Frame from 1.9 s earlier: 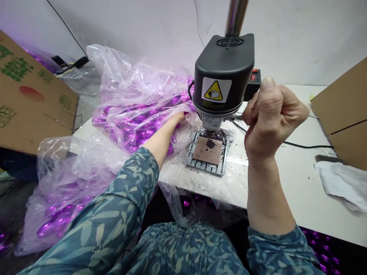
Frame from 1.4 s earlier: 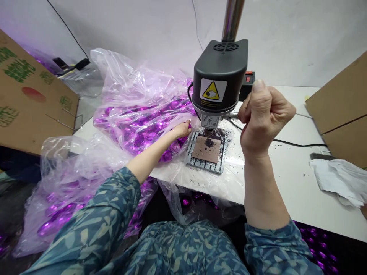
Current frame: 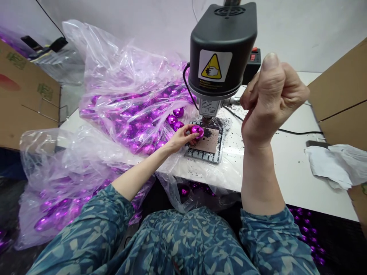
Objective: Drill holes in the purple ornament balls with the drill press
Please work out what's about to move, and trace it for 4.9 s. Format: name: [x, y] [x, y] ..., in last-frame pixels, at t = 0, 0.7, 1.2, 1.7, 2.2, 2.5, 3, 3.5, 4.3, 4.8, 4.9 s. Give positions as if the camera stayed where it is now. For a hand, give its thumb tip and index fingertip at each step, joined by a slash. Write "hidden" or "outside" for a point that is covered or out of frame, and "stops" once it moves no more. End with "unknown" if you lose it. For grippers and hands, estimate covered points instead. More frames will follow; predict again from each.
purple ornament ball: [197, 132] [204, 136] [205, 135] [205, 135] [203, 136] [201, 192] hidden hidden hidden hidden hidden
purple ornament ball: [178, 126] [178, 126] [178, 126] [178, 126] [178, 126] [178, 126] [181, 126] [198, 132] [205, 136] stops
drill press lever with red knob: [258, 93] [259, 94] [248, 116] [242, 124] [259, 87] [256, 87] [258, 86] [257, 93] [257, 93] [244, 120] [244, 121]
left hand: [202, 134]/[198, 127] [208, 142]/[206, 129] [208, 141]/[206, 129] [209, 141]/[206, 130] [207, 141]/[202, 129] [200, 206]/[205, 190] [180, 131]/[185, 125] [199, 131]/[194, 125] [207, 143]/[204, 129] stops
right hand: [296, 57]/[257, 104] [293, 59]/[256, 105] [255, 93]/[247, 128] [238, 120]/[240, 140] [261, 56]/[255, 98] [272, 49]/[257, 94] [270, 49]/[252, 95] [310, 58]/[261, 98] [300, 48]/[260, 101] [248, 101]/[247, 133] [246, 105]/[244, 134]

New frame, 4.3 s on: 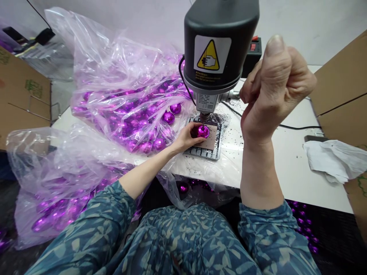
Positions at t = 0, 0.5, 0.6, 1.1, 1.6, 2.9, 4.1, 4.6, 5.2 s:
purple ornament ball: [202, 132] [203, 132] [203, 131] [203, 131] [195, 187] hidden hidden hidden hidden
purple ornament ball: [168, 118] [168, 118] [168, 118] [168, 118] [168, 118] [198, 130] [203, 131] stops
drill press lever with red knob: [258, 84] [244, 115] [243, 116] [253, 94] [261, 68] [266, 69] [258, 83] [245, 115] [242, 119]
left hand: [206, 140]/[202, 125] [206, 139]/[202, 125] [206, 139]/[202, 125] [206, 138]/[202, 126] [195, 199]/[201, 185] [200, 127]/[199, 123] [206, 140]/[204, 126] stops

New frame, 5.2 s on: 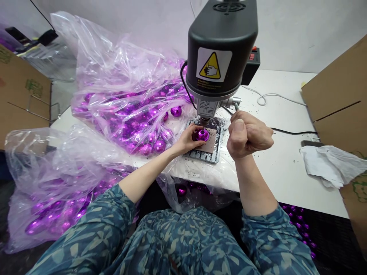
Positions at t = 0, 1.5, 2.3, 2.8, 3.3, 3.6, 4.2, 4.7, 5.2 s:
purple ornament ball: [176, 112] [178, 108] [200, 133] [203, 136] [204, 136] [204, 136] [204, 136] [202, 176] hidden
clear plastic bag: [191, 195] [191, 195] [191, 195] [191, 195] [191, 195] [191, 195] [191, 195] [191, 195] [198, 198]
left hand: [206, 143]/[203, 130] [181, 112]/[183, 107] [202, 138]/[198, 126] [205, 142]/[202, 130] [207, 141]/[201, 130] [207, 141]/[201, 130] [207, 141]/[201, 130] [206, 181]/[206, 169] [194, 206]/[200, 196]
right hand: [234, 121]/[239, 142] [303, 24]/[257, 94] unknown

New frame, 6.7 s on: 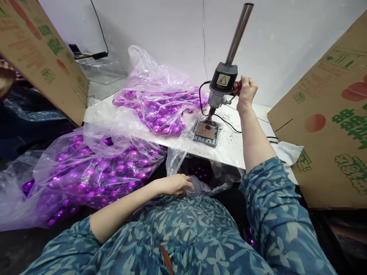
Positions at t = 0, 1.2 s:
left hand: [184, 194]/[186, 192] [199, 137]/[191, 139]
right hand: [242, 69]/[237, 83] [211, 175]/[213, 169]

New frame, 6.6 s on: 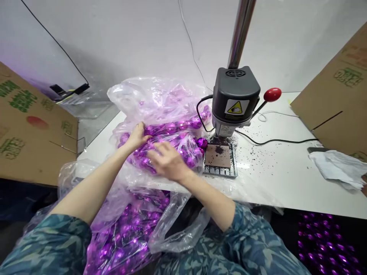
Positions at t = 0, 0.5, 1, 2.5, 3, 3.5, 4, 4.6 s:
purple ornament ball: hidden [194, 149] [197, 153] [211, 156] [208, 152] [212, 153] [212, 153] [215, 153]
drill press lever with red knob: [270, 97] [270, 97] [270, 97] [268, 100] [264, 103] stops
left hand: [150, 137]/[145, 129] [144, 124]/[144, 124] [194, 152]/[197, 146] [207, 151]/[208, 150] [212, 153]/[207, 145] [214, 149]/[212, 147] [215, 156]/[210, 149] [218, 159]/[215, 147]
right hand: [150, 157]/[150, 152] [158, 161]/[162, 150] unknown

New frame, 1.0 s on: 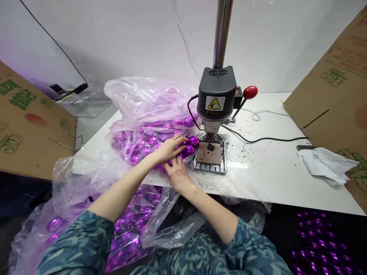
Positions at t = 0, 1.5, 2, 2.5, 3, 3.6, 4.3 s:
purple ornament ball: [189, 150] [203, 153] [199, 149] [204, 150] [204, 150] [207, 150] [208, 150]
drill press lever with red knob: [248, 95] [246, 96] [242, 98] [242, 98] [242, 98] [242, 99] [240, 106]
left hand: [185, 148]/[189, 143] [198, 147]/[200, 146] [203, 149]/[199, 142] [205, 146]/[204, 144] [207, 152]/[202, 146] [209, 155]/[207, 144] [213, 156]/[207, 145]

